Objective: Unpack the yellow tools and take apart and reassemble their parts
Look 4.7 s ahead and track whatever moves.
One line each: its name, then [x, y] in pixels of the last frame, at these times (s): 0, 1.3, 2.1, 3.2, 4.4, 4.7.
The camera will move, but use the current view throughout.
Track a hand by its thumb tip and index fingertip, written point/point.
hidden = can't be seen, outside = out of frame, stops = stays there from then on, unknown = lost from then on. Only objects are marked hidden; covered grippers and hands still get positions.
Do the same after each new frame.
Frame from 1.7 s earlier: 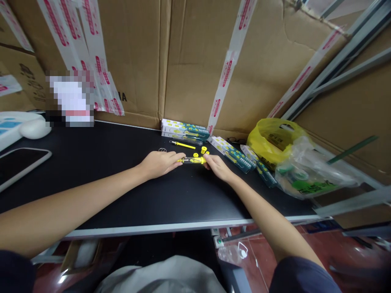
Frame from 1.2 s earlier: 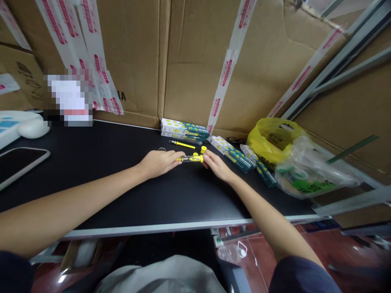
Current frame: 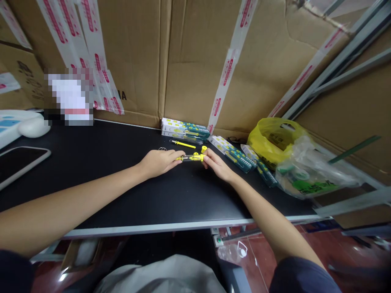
right hand: [204, 156]/[206, 163] [204, 156]/[206, 161] [203, 159]/[206, 158] [203, 159]/[206, 161] [202, 164]/[206, 161] [202, 165]/[206, 160]

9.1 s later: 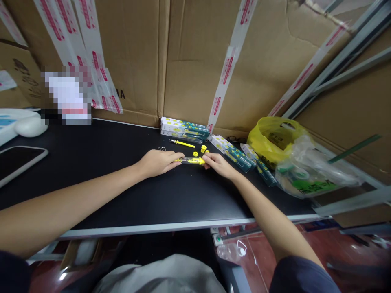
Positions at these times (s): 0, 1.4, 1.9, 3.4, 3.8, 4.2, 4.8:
right hand: [203, 157]/[205, 166] [203, 156]/[205, 166] [201, 162]/[203, 160] [201, 162]/[203, 158] [201, 164]/[203, 159] [203, 156]/[202, 158] [201, 164]/[201, 156]

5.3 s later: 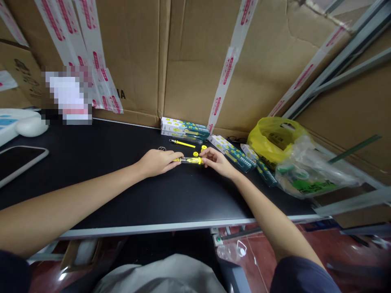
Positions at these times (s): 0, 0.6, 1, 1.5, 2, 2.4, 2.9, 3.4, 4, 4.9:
small yellow end cap: [203, 161] [199, 178] [199, 178] [199, 174] [211, 155] hidden hidden hidden hidden [213, 159]
yellow flanged sleeve: [198, 161] [198, 161] [198, 160] [198, 159] [196, 156] [197, 159] [201, 165] [196, 162] [193, 155] [192, 155]
bent metal wire clip: hidden hidden hidden hidden [189, 157] [190, 159] [193, 164] [190, 168] [193, 163] [192, 162]
left hand: [179, 162]/[182, 156] [179, 162]/[182, 156] [179, 162]/[182, 156] [178, 161]/[181, 155] [178, 160]/[179, 155] [179, 160]/[181, 155] [181, 165]/[184, 159] [177, 161]/[183, 156] [180, 161]/[190, 151] [181, 161]/[190, 150]
right hand: [203, 160]/[201, 156] [200, 160]/[199, 159] [203, 158]/[204, 156] [198, 180]/[198, 176] [211, 158]/[212, 156] [209, 156]/[211, 155] [192, 170]/[193, 163] [191, 165]/[198, 162] [191, 160]/[193, 167] [193, 163]/[193, 168]

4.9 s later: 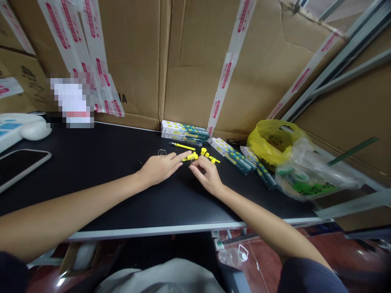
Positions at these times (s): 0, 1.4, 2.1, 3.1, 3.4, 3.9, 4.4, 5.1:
yellow tool with clear barrel: [182, 159] [173, 160] [175, 162] [174, 164] [175, 163] [172, 165] [172, 166] [171, 169]
yellow flanged sleeve: [191, 157] [183, 156] [183, 157] [183, 158] [183, 159] [184, 162] [185, 165] [185, 169]
bent metal wire clip: [192, 164] [184, 166] [184, 166] [186, 167] [187, 167] [188, 168] [189, 170] [192, 170]
left hand: [181, 164]/[189, 152] [178, 161]/[181, 151] [180, 162]/[182, 153] [179, 163]/[183, 151] [179, 163]/[184, 152] [181, 167]/[186, 156] [181, 169]/[183, 160] [181, 173]/[181, 166]
right hand: [192, 166]/[193, 170] [182, 159]/[180, 155] [181, 159]/[182, 157] [181, 158]/[180, 158] [182, 159]/[180, 159] [184, 161]/[183, 162] [184, 164]/[182, 165] [186, 162]/[183, 162]

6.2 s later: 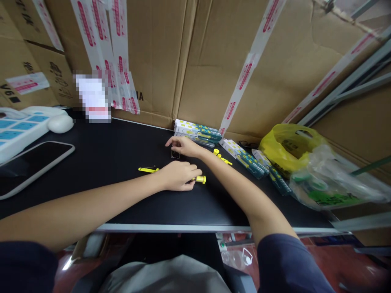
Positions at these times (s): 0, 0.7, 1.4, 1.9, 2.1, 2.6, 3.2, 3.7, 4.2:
yellow tool with clear barrel: [184, 177] [185, 176] [189, 172] [190, 169] [189, 169] [186, 172] [183, 172] [188, 167] [187, 169]
yellow flanged sleeve: [201, 179] [202, 178] [203, 171] [207, 167] [211, 160] [219, 153] [213, 154] stops
left hand: [194, 181]/[197, 176] [193, 180]/[197, 175] [193, 174]/[198, 169] [193, 171]/[197, 166] [193, 171]/[197, 166] [185, 174]/[187, 164] [173, 173]/[169, 173] [181, 169]/[179, 168] [181, 161]/[178, 161]
right hand: [173, 149]/[167, 147] [182, 151]/[180, 150] [203, 178]/[204, 169] [208, 173]/[210, 165] [212, 163]/[213, 158] [219, 156]/[219, 151] [212, 157]/[211, 150] [208, 168]/[207, 167] [197, 175]/[195, 168]

